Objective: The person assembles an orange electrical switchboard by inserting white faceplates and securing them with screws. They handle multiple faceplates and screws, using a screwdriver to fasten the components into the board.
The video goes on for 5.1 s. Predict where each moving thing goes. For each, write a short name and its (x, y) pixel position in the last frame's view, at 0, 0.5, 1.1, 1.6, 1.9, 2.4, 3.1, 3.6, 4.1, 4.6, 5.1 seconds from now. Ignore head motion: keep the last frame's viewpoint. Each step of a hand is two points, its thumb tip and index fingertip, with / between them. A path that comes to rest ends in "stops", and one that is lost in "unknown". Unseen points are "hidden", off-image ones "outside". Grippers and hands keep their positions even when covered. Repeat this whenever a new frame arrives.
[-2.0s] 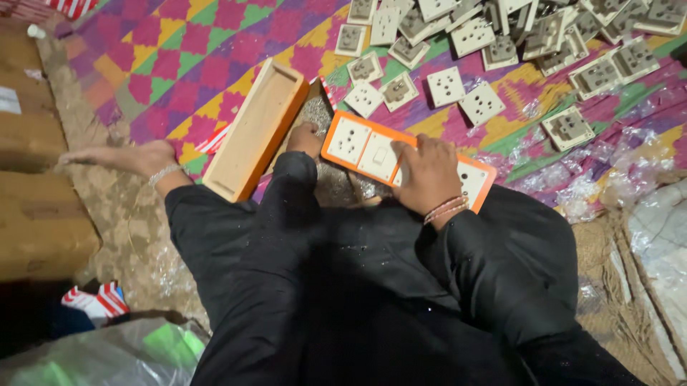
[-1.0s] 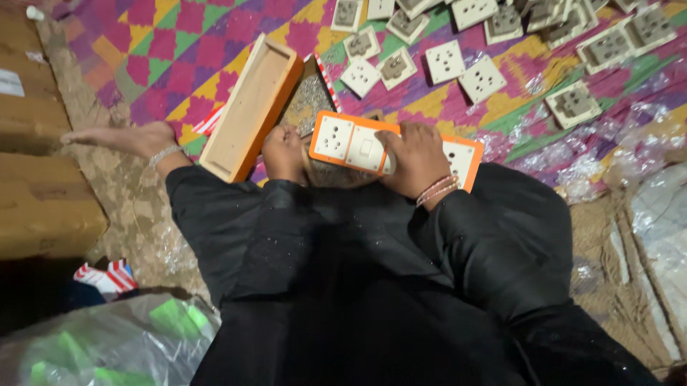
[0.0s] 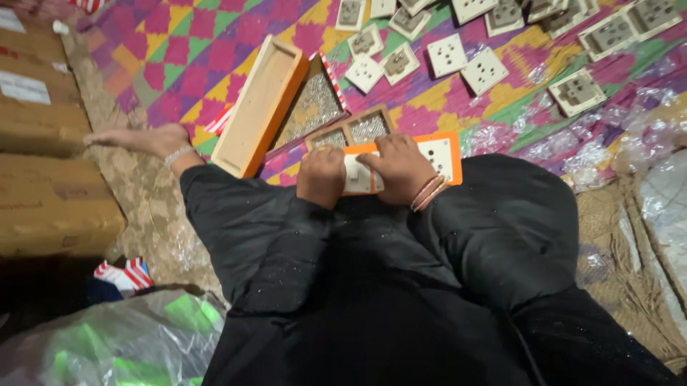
left hand: (336, 160)/(336, 159) (346, 174)/(343, 157) (339, 158)/(339, 153) (327, 106)/(324, 97) (109, 116)/(105, 120) (97, 125)/(95, 130) (315, 121)/(317, 115) (332, 181)/(335, 181) (340, 181)/(341, 183) (345, 190)/(343, 187) (344, 205)/(344, 189)

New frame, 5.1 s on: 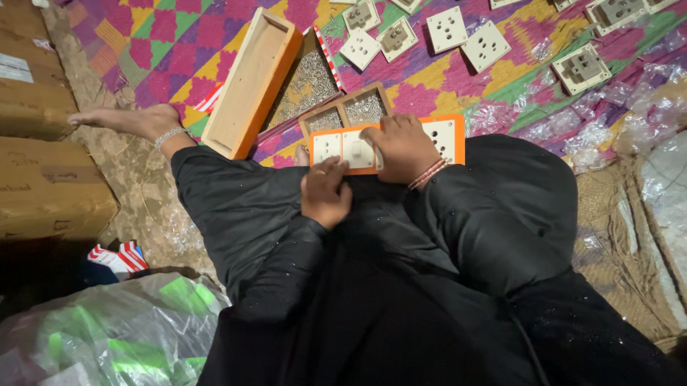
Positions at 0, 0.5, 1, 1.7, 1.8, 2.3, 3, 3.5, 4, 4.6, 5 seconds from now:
left hand: (345, 181)/(345, 164) (320, 92)/(317, 87) (333, 90)/(330, 89) (336, 123)/(337, 121) (347, 140)/(345, 139) (365, 135)/(361, 138) (335, 113)/(336, 111) (325, 101)/(319, 90) (316, 85)/(315, 88) (348, 155)/(351, 150) (372, 167)/(366, 166)
right hand: (380, 160)/(364, 136) (383, 165)/(365, 139) (378, 157)/(368, 134) (381, 168)/(366, 125) (382, 170)/(366, 121) (384, 168)/(365, 121) (385, 170)/(367, 125) (378, 164)/(365, 122) (381, 168)/(368, 125) stops

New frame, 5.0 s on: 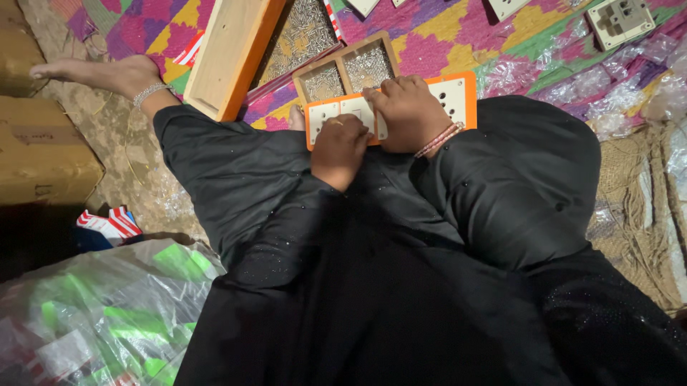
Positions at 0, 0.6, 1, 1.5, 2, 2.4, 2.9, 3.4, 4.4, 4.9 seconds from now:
orange switchboard panel with white sockets: (391, 112) (386, 111) (331, 122) (295, 179) (304, 192) (304, 193) (299, 196) (338, 174) (367, 149) (363, 148)
left hand: (370, 133)/(362, 132) (358, 160)/(360, 141) (335, 183)/(335, 179) (300, 194)/(305, 188) (315, 193)/(321, 187) (317, 194)/(322, 191) (300, 199)/(309, 196) (320, 209)/(315, 198) (350, 118)/(344, 111) (353, 124)/(343, 127)
right hand: (377, 134)/(366, 90) (376, 135)/(357, 89) (342, 151)/(317, 99) (297, 222)/(287, 168) (305, 236)/(269, 200) (303, 231)/(264, 208) (302, 224)/(269, 196) (329, 180)/(321, 131) (356, 143)/(364, 98) (353, 141)/(359, 97)

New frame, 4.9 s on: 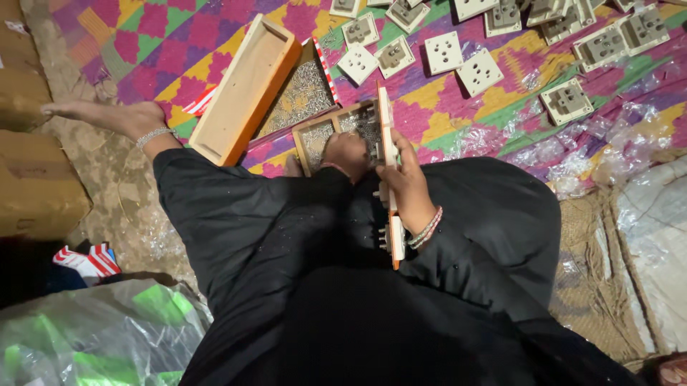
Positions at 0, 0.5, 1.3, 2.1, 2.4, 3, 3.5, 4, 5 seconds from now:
orange switchboard panel with white sockets: (389, 177) (379, 181) (371, 185) (369, 186) stops
left hand: (370, 156)/(360, 158) (339, 146)/(338, 143) (348, 149)/(349, 147) (347, 150)/(348, 151) (346, 150)/(348, 151) (345, 149)/(346, 150) (345, 153)/(345, 154) (344, 152)/(346, 152) (330, 161)/(341, 153)
right hand: (380, 170)/(388, 131) (369, 173)/(369, 135) (365, 178)/(357, 144) (363, 180)/(356, 147) stops

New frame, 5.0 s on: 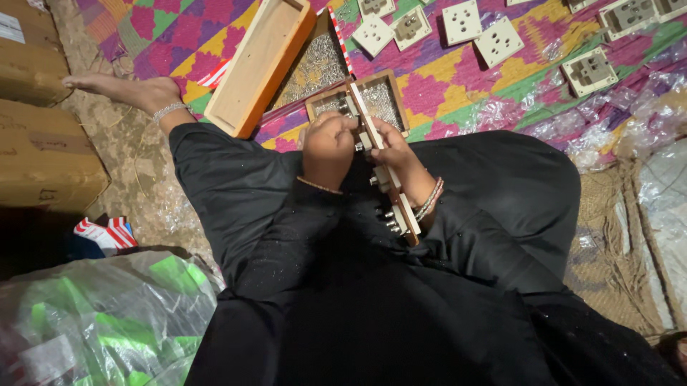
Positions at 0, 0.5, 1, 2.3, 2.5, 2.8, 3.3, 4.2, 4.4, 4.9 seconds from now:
orange switchboard panel with white sockets: (381, 161) (380, 157) (381, 156) (412, 145) (404, 149) (375, 171) (352, 196) (360, 199) (362, 199) (370, 189)
left hand: (346, 132)/(357, 123) (347, 134)/(358, 123) (344, 121)/(347, 111) (377, 120)/(375, 120) (357, 129)/(358, 130) (337, 158)/(335, 157) (321, 185)/(317, 184) (327, 188)/(325, 185) (332, 191)/(330, 190) (337, 189)/(338, 177)
right hand: (374, 152)/(368, 122) (375, 151)/(368, 121) (376, 149)/(368, 118) (410, 129)/(412, 98) (405, 134)/(398, 103) (384, 156)/(366, 124) (363, 181)/(334, 170) (364, 179)/(335, 182) (364, 180)/(335, 183) (378, 169)/(347, 173)

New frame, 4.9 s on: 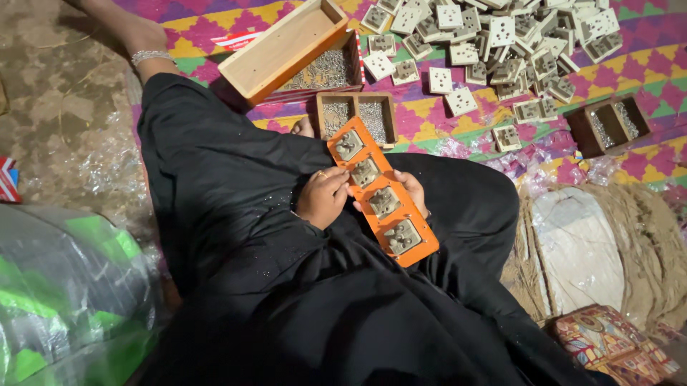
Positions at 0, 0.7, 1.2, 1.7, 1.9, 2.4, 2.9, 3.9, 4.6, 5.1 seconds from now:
orange switchboard panel with white sockets: (378, 189) (372, 195) (373, 195) (374, 196) (374, 195) (373, 197) (372, 197) (376, 187) (353, 199) (353, 201)
left hand: (344, 183)/(348, 173) (341, 182)/(340, 178) (341, 183)/(342, 178) (338, 182)/(339, 172) (337, 182)/(339, 172) (339, 183)/(338, 176) (339, 184)/(336, 178) (334, 181)/(332, 179) (337, 196)/(335, 200) (337, 196)/(336, 199)
right hand: (395, 171)/(358, 171) (392, 180)/(353, 181) (391, 180)/(351, 183) (390, 179)/(350, 181) (391, 179)/(350, 182) (390, 181)/(351, 183) (390, 182)/(350, 184) (370, 188)/(363, 153) (339, 215)/(345, 166) (349, 235)/(352, 194)

